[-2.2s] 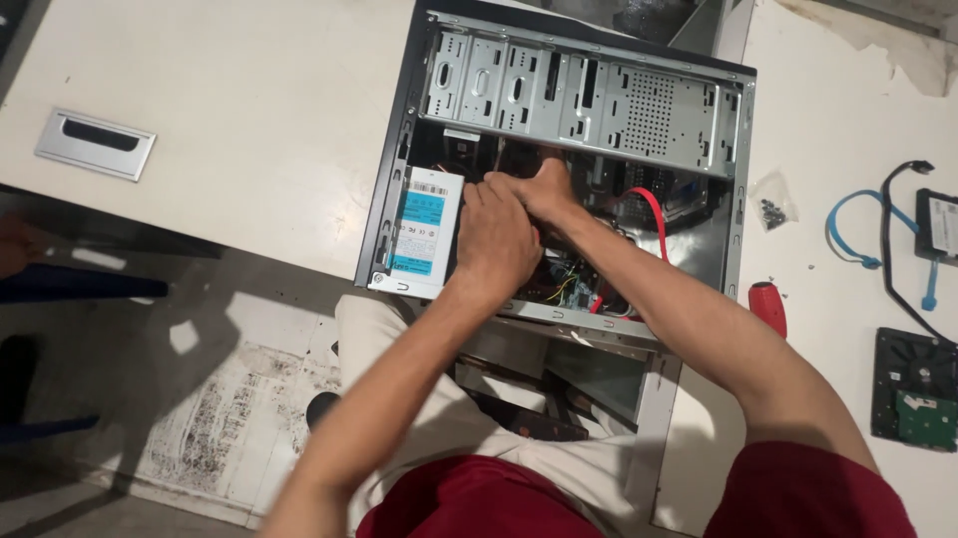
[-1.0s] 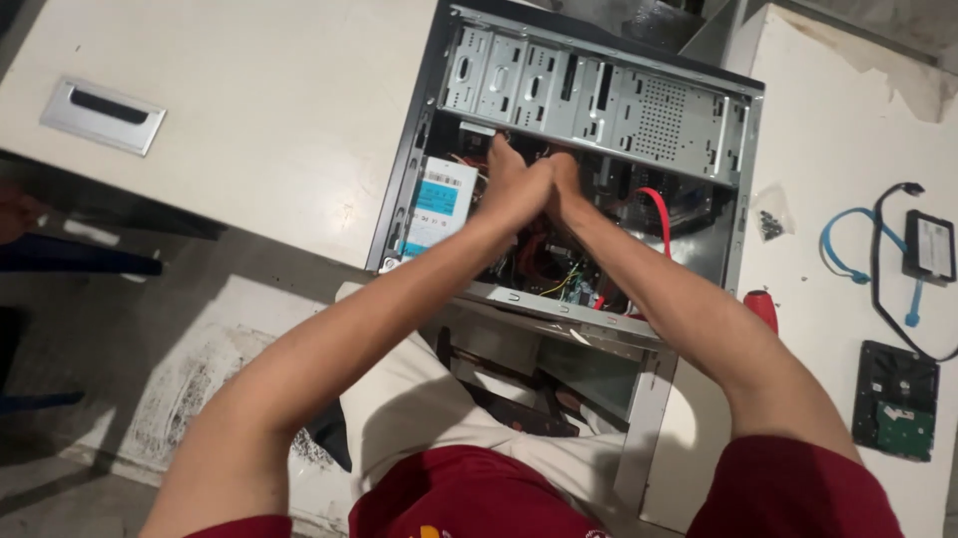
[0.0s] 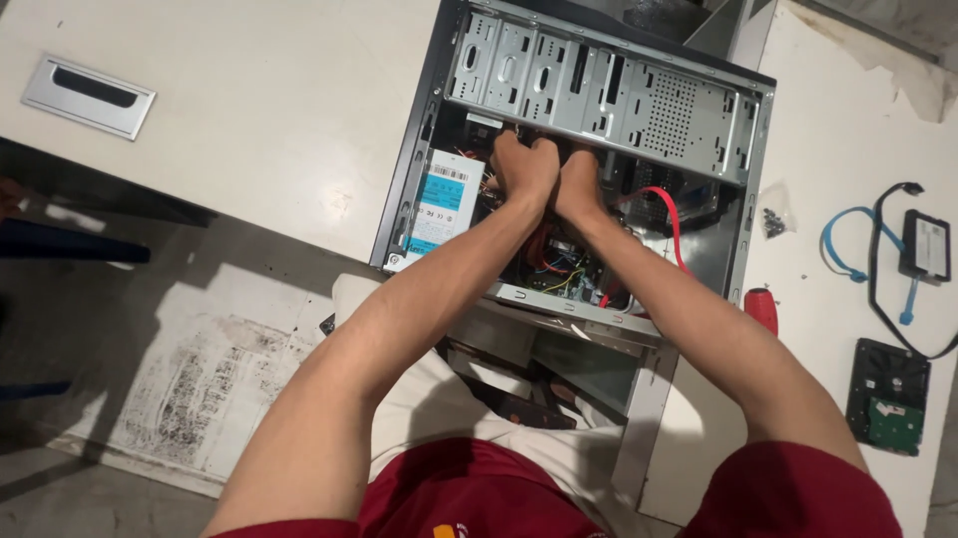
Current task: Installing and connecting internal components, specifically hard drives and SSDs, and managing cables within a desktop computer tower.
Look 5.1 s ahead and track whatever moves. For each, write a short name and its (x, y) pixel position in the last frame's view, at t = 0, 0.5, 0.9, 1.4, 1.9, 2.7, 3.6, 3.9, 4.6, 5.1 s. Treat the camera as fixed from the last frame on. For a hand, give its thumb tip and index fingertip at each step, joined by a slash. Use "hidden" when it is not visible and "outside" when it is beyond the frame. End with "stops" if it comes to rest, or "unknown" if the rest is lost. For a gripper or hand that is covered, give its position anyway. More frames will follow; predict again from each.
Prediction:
left hand: (535, 154)/(527, 147) (535, 155)/(521, 144) (533, 151)/(525, 141) (534, 147)/(525, 138) (539, 146)/(529, 139) (541, 144)/(529, 148) (569, 158)/(534, 150) (570, 146)/(536, 150) (579, 137)/(559, 144) (574, 146)/(550, 148)
right hand: (509, 191)/(538, 191) (508, 180)/(539, 179) (507, 183)/(539, 182) (509, 186)/(543, 184) (532, 177)/(556, 183) (549, 187)/(566, 188) (573, 182)/(575, 176) (579, 182)/(583, 177) (566, 193)/(577, 169) (547, 191)/(563, 179)

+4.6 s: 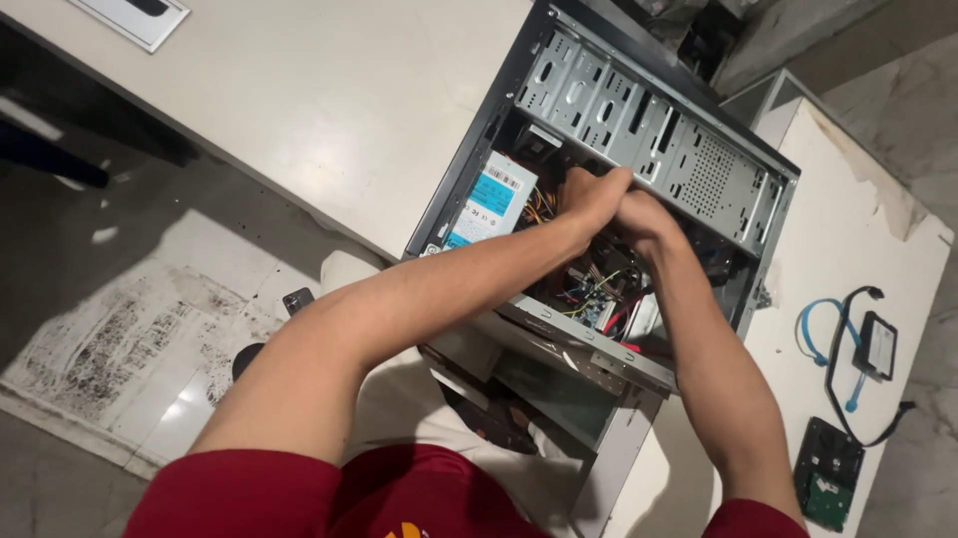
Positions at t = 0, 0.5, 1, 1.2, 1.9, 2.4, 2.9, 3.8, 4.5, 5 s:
left hand: (640, 183)/(607, 183) (634, 191)/(601, 185) (620, 192)/(592, 185) (607, 190)/(580, 168) (599, 194)/(588, 177) (585, 186)/(576, 178) (589, 186)/(584, 182) (590, 184)/(586, 178) stops
right hand: (587, 229)/(599, 208) (569, 223)/(584, 215) (582, 220)/(596, 223) (582, 219)/(595, 224) (586, 212)/(591, 215) (583, 207)/(584, 210) (581, 208)/(582, 213) (577, 205)/(578, 216) stops

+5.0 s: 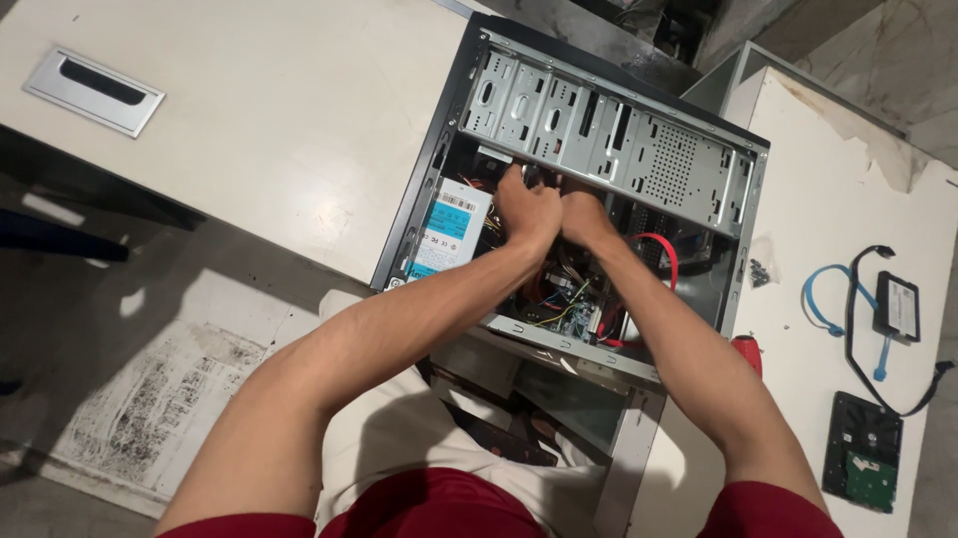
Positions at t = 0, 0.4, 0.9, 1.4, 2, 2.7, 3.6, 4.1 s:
left hand: (542, 196)/(542, 179) (543, 194)/(541, 174) (537, 180)/(524, 168) (554, 274)/(558, 232) (533, 183)/(503, 184) (522, 183)/(500, 190) (519, 189)/(502, 198) (520, 188)/(502, 198)
right hand: (546, 216)/(551, 227) (548, 216)/(553, 228) (537, 209)/(551, 218) (514, 217)/(542, 221) (517, 219)/(535, 219) (521, 223)/(542, 224) (513, 230)/(556, 236) (515, 228)/(555, 235)

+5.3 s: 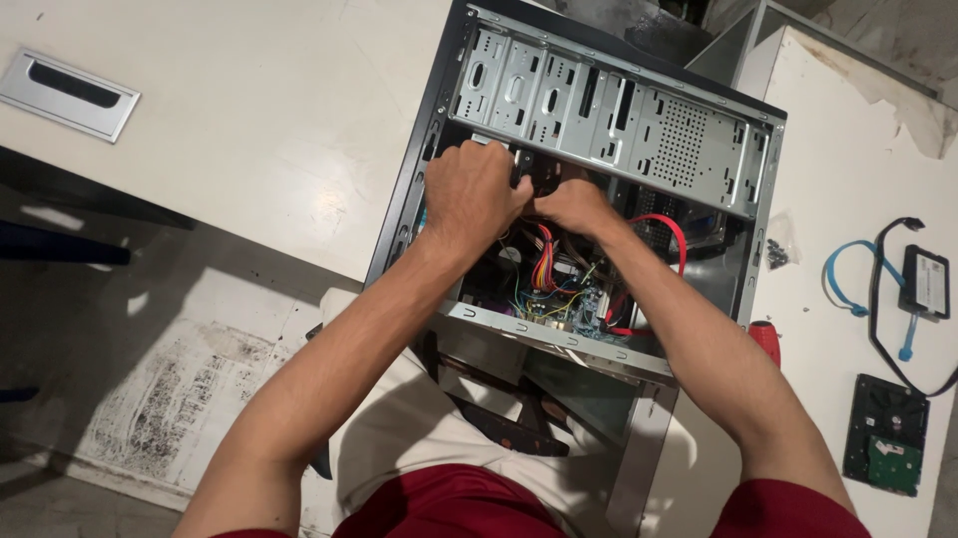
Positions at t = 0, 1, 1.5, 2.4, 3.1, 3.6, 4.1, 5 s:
small metal screw: hidden hidden hidden hidden (793, 340) (802, 351) (680, 207) hidden
left hand: (519, 174)/(496, 191) (533, 157)/(497, 173) (537, 161)/(500, 176) (543, 157)/(506, 184) (538, 156)/(504, 185) (537, 156)/(504, 181) (534, 170)/(505, 179) (541, 155)/(507, 177)
right hand: (522, 215)/(551, 214) (519, 213)/(540, 205) (527, 212)/(538, 214) (793, 314)/(805, 293) (793, 348)/(796, 339) (807, 344)/(807, 341) (681, 219)/(685, 205) (620, 160)/(622, 128)

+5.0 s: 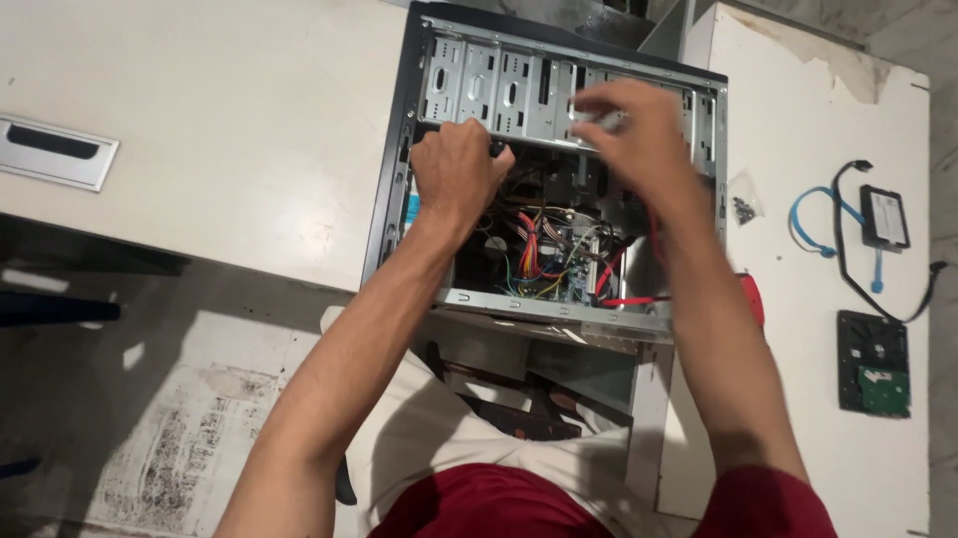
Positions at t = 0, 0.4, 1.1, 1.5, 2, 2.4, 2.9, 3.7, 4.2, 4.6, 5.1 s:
red-handled screwdriver: (753, 303) (753, 303) (884, 327) (828, 146) (713, 149) (703, 144) (702, 140) (695, 180) (660, 198) stops
small metal screw: hidden hidden hidden (557, 110) (557, 110) (555, 115) (550, 114) (515, 150) (500, 170) (502, 172) (504, 164)
right hand: (577, 131)/(575, 101) (747, 310)/(790, 290) (930, 309)/(911, 296) (889, 180)/(870, 159) (742, 177)/(780, 176) (728, 177)/(765, 169) (724, 173)/(760, 168) (747, 199)/(752, 199) (716, 211)/(722, 208) (713, 207)/(723, 206) (718, 211)/(736, 205)

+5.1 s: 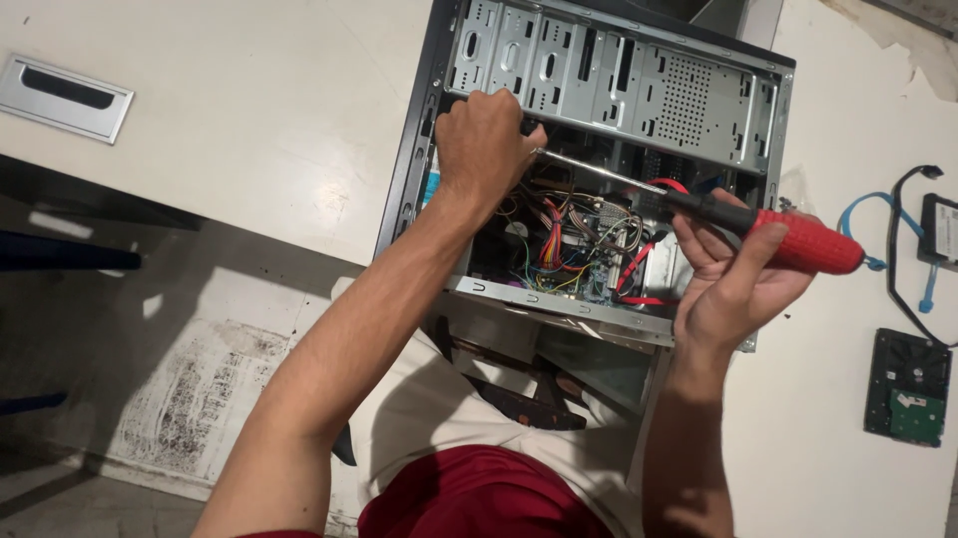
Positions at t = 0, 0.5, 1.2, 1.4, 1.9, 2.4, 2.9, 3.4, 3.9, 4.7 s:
red-handled screwdriver: (733, 220) (715, 217) (722, 232) (699, 229) (704, 239) (696, 239) (713, 248) (721, 253) (726, 250) (740, 251)
small metal screw: (536, 151) (531, 133) (538, 127) (531, 133) (530, 136) (532, 130) (554, 142) (557, 141) (564, 139) (587, 124)
slim black drive: (528, 129) (528, 124) (529, 126) (530, 125) (531, 126) (532, 125) (533, 126) (533, 124) (523, 125) (552, 135)
left hand: (545, 128)/(504, 144) (551, 136)/(507, 143) (548, 140)/(503, 144) (549, 137)/(507, 147) (546, 129)/(506, 143) (552, 135)/(509, 142) (545, 130)/(507, 145) (542, 129)/(508, 142) (540, 128)/(503, 149) (592, 149)/(593, 111)
right hand: (774, 224)/(793, 217) (737, 221)/(785, 215) (731, 235)/(799, 230) (705, 236)/(769, 232) (714, 248)/(777, 247) (697, 248)/(774, 243) (729, 255)/(791, 259) (753, 263)/(794, 268) (768, 263)/(782, 266) (785, 269)/(805, 263)

